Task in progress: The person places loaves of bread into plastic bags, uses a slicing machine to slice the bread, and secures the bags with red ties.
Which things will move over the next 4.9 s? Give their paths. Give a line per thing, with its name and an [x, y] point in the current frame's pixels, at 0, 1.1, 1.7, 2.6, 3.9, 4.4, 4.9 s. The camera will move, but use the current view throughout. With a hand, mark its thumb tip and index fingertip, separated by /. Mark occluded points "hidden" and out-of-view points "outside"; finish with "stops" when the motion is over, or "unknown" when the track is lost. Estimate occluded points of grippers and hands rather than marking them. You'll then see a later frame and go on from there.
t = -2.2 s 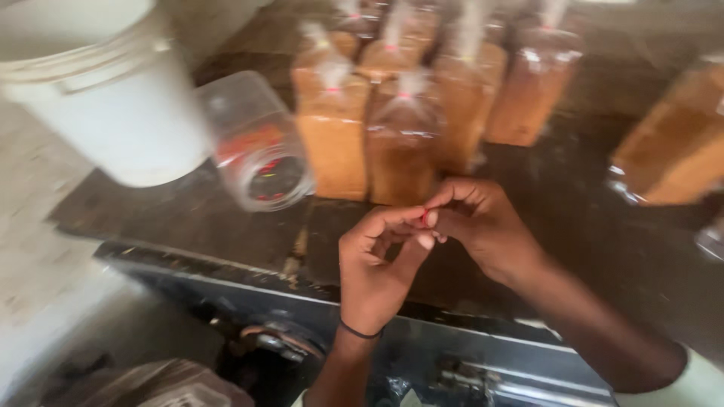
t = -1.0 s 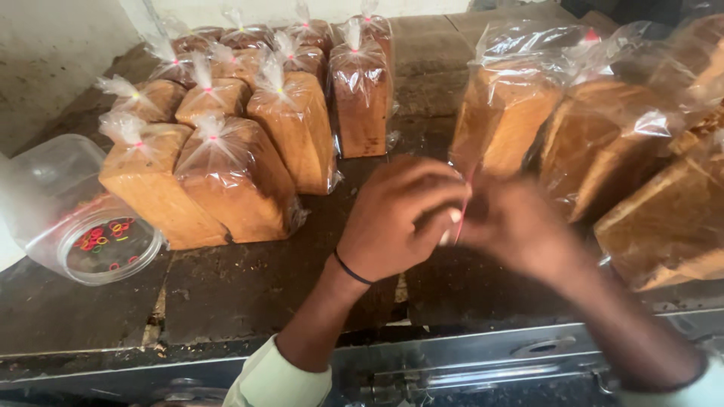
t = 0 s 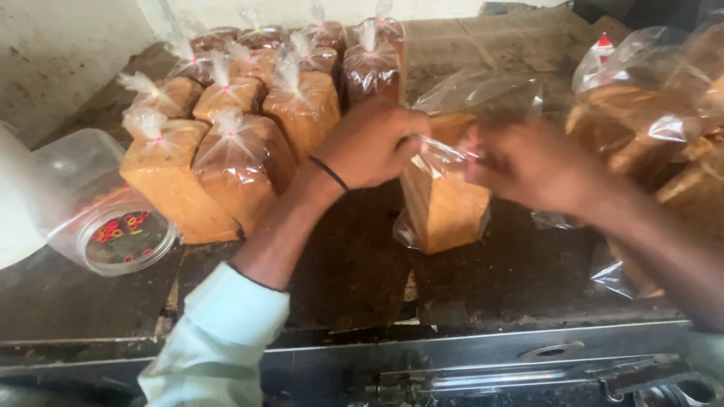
bagged golden bread loaf: [448, 190] [442, 210] [436, 211] [427, 210] [423, 196] [423, 209] [426, 195]
red rubber band: [471, 153] [471, 123] hidden hidden [421, 143] hidden hidden
left hand: [419, 142]/[417, 141] [466, 166]/[465, 154] [468, 124]/[468, 101] [492, 115]/[491, 57] [391, 164]/[391, 168] [405, 200]/[441, 212] [391, 170]/[407, 185]
right hand: [467, 167]/[471, 162] [457, 143]/[460, 138] [429, 181]/[436, 131] [428, 153]/[423, 148] [438, 139]/[418, 130] [428, 162]/[425, 147] [415, 162]/[399, 143]

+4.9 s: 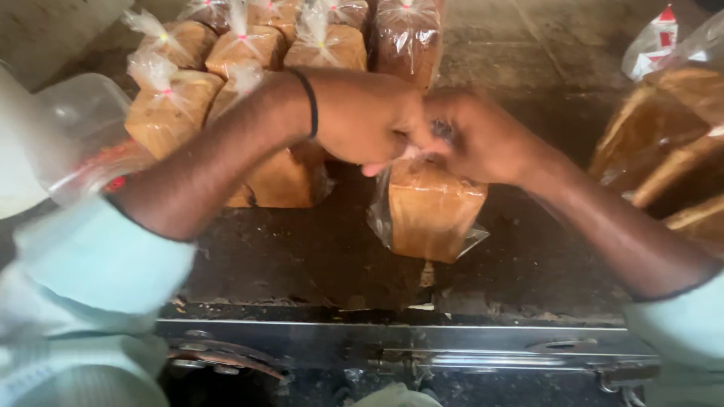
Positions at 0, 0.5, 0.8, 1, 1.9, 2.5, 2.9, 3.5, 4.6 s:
bagged golden bread loaf: [436, 203] [437, 218] [429, 194] [436, 173] [418, 182] [412, 191] [404, 182] [406, 184] [399, 191]
red rubber band: hidden hidden [415, 88] hidden hidden [422, 118] [387, 101] hidden [370, 107]
left hand: [398, 170]/[415, 185] [425, 188]/[439, 194] [414, 76]/[444, 68] [403, 225]/[429, 239] [439, 118]/[424, 50] [412, 100]/[405, 47] [381, 91]/[387, 105] [424, 124]/[420, 71] [366, 90]/[369, 76]
right hand: [424, 159]/[408, 139] [438, 150]/[424, 139] [421, 143]/[402, 112] [415, 132]/[401, 115] [432, 107]/[413, 81] [428, 110]/[419, 111] [408, 108]/[401, 101] [416, 103]/[407, 87] [400, 120]/[393, 115]

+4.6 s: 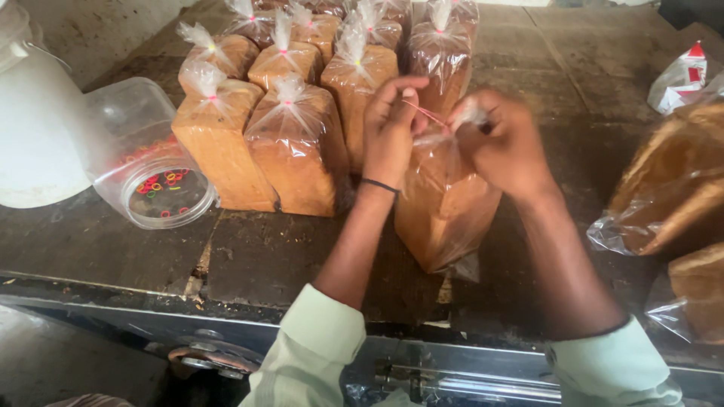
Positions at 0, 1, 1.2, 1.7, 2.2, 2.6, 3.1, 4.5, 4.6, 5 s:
bagged golden bread loaf: [445, 201] [424, 102] [418, 117] [344, 119] stops
bagged golden bread loaf: [667, 179] [667, 179] [667, 179] hidden hidden hidden hidden [651, 176] [611, 199] [480, 240]
red rubber band: [428, 114] [434, 66] [423, 67] [344, 75] stops
red rubber band: hidden hidden hidden hidden hidden hidden [225, 210] [579, 87] [613, 75] [560, 147]
left hand: [425, 96]/[430, 83] [410, 202]/[402, 155] [348, 266]/[352, 218] [219, 313]/[240, 268] [174, 351]/[202, 296] [164, 342]/[191, 294] [217, 285]/[221, 259] [464, 215]/[465, 179] [471, 195]/[477, 144] [452, 123]/[437, 124]
right hand: [455, 130]/[449, 125] [422, 144]/[441, 106] [416, 154]/[445, 104] [245, 246]/[237, 238] [207, 173]/[203, 167] [218, 159]/[219, 159] [236, 203]/[233, 208] [661, 75]/[645, 70] [606, 90]/[591, 77] [541, 178]/[535, 152]

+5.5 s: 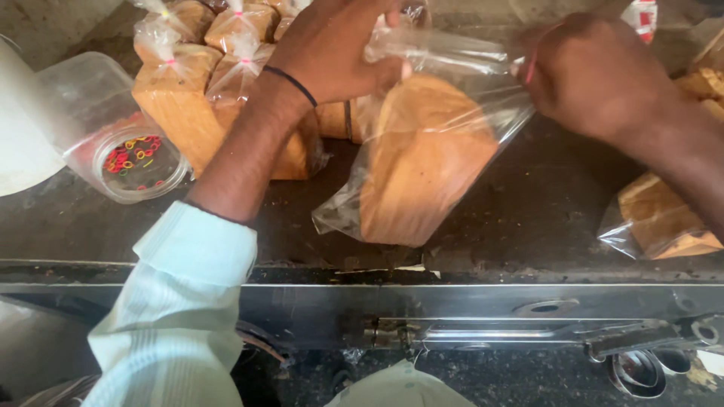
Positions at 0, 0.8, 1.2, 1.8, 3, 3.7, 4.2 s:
bagged golden bread loaf: [421, 162] [419, 207] [421, 214] [426, 213] [439, 194] [445, 254] [433, 229]
red rubber band: [529, 68] [441, 98] [466, 178] [462, 159] hidden [446, 128] [427, 158]
left hand: [388, 55]/[380, 30] [436, 158]/[437, 121] [441, 133]/[468, 92] [442, 161]/[426, 77] [385, 39]/[400, 48] [390, 81]/[419, 113] [383, 149]/[377, 168]
right hand: [524, 73]/[537, 51] [430, 106]/[440, 111] [433, 203]/[419, 121] [443, 156]/[431, 136] [445, 153]/[435, 142] [454, 179]/[437, 172] [440, 156]/[429, 141]

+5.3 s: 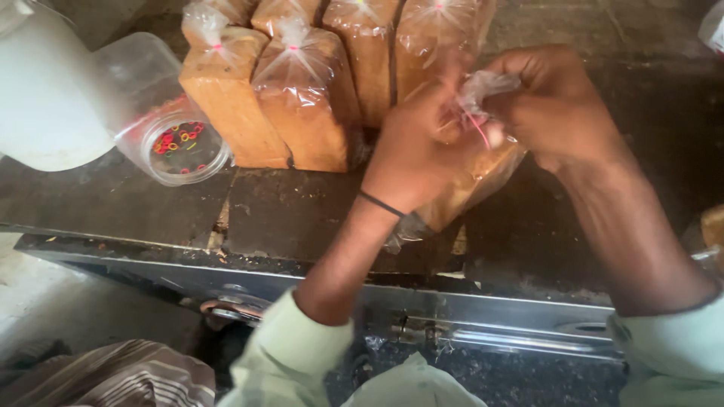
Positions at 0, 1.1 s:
bagged golden bread loaf: [469, 175] [443, 195]
red rubber band: [475, 124] [458, 114]
left hand: [484, 129]/[451, 45] [466, 101]/[457, 30]
right hand: [479, 110]/[466, 94] [454, 134]/[448, 100]

